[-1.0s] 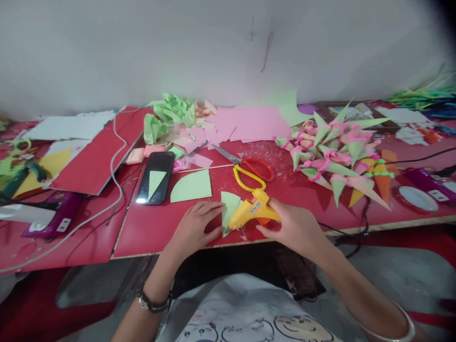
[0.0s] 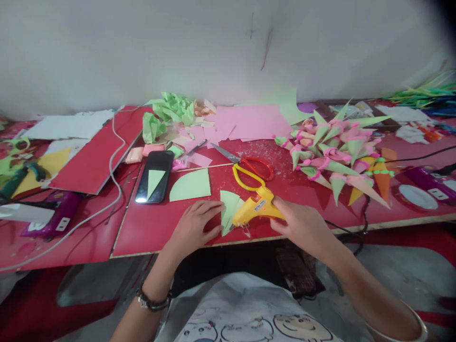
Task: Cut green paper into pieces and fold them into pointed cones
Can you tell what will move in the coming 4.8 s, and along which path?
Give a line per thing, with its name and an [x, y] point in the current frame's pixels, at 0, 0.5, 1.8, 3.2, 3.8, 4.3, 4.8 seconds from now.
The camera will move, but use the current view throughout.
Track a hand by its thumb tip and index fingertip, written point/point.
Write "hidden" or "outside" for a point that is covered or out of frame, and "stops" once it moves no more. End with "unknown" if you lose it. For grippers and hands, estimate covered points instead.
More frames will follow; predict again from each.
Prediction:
yellow hot glue gun: [258, 206] [272, 201] [318, 171] [296, 162] stops
green paper cone piece: [230, 207] [231, 210] [233, 211] [237, 189] [229, 167] [232, 156] [238, 160]
right hand: [276, 215]/[271, 207] [288, 211]/[285, 204] [318, 186]/[319, 177] [295, 185]/[288, 184] [235, 172]/[229, 173] [229, 159]/[227, 163] [233, 161]/[232, 163]

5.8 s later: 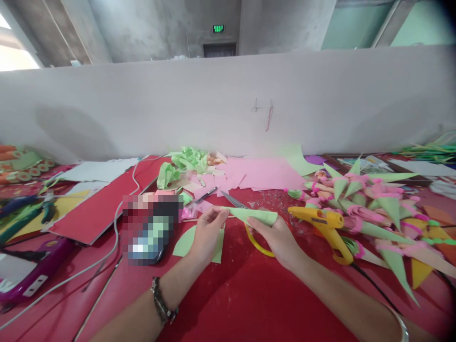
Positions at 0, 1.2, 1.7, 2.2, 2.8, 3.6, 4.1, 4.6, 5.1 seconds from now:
green paper cone piece: [253, 217] [254, 216] [245, 222] [222, 230] [240, 251] [239, 256] stops
left hand: [229, 211]/[226, 216] [227, 211]/[230, 224] [238, 216]/[233, 227] [219, 206]/[220, 218] [237, 220]/[237, 231] [244, 227]/[245, 236] [239, 221]/[241, 232] [237, 217]/[237, 230] [236, 216]/[237, 229]
right hand: [247, 219]/[249, 224] [247, 218]/[248, 223] [250, 215]/[243, 219] [259, 214]/[243, 222] [241, 236]/[259, 249] [249, 219]/[246, 222] [251, 215]/[244, 217] [251, 216]/[248, 227] [245, 223]/[242, 222]

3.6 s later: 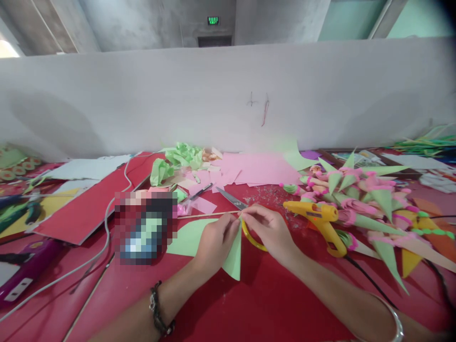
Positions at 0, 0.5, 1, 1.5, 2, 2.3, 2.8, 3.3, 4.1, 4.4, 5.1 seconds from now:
left hand: [238, 223]/[239, 232] [233, 217]/[236, 228] [231, 213]/[232, 226] [231, 212]/[232, 225] [231, 213]/[231, 226] [231, 213]/[230, 226] [229, 212]/[230, 224] [230, 212]/[230, 224] [230, 212]/[230, 224] [230, 213]/[231, 225] [236, 217]/[235, 222]
right hand: [244, 215]/[240, 218] [245, 211]/[238, 212] [245, 212]/[243, 223] [240, 219]/[237, 218] [238, 217]/[239, 223] [238, 219]/[238, 230] [240, 215]/[239, 223] stops

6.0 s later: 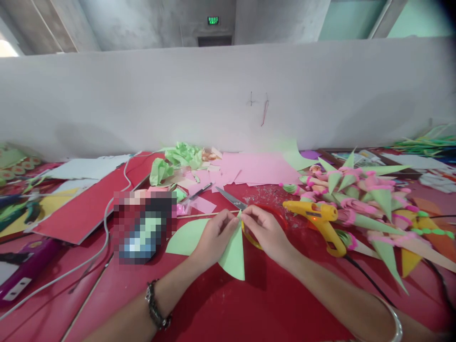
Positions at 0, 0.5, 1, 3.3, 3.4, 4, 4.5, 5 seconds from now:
green paper cone piece: [234, 253] [235, 254] [234, 252] [236, 232] [236, 232] [241, 234] [206, 195] [197, 171]
scissors with red and yellow handles: [242, 207] [242, 207] [242, 207] [242, 207] [242, 207] [242, 207] [245, 215] [251, 193]
right hand: [241, 215]/[243, 223] [246, 209]/[241, 215] [243, 211]/[239, 218] [239, 218]/[243, 226] [239, 218]/[243, 226] [241, 217]/[241, 227] [259, 229]/[257, 223] [248, 212]/[252, 209]

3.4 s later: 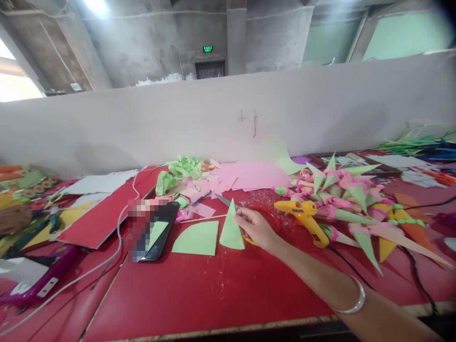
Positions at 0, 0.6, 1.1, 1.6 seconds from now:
green paper cone piece: [232, 229] [236, 230] [205, 199] [196, 178]
scissors with red and yellow handles: [225, 201] [225, 201] [240, 216] [241, 194]
right hand: [233, 217]/[237, 223] [234, 215]/[235, 224] [253, 228]/[252, 223] [240, 210]/[244, 209]

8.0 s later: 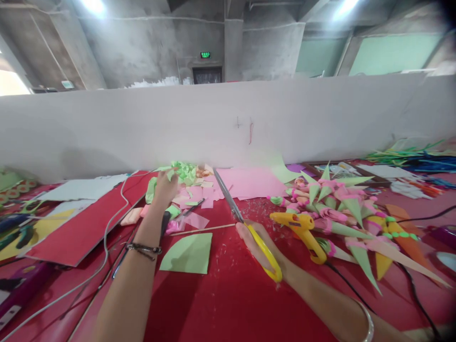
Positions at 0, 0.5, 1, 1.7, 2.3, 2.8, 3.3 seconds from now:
scissors with red and yellow handles: hidden [245, 225] [244, 226] [230, 228] [226, 239] stops
folded green quarter-circle paper: [190, 255] [190, 255] [190, 255] [198, 277] [196, 276] [218, 294] [234, 289]

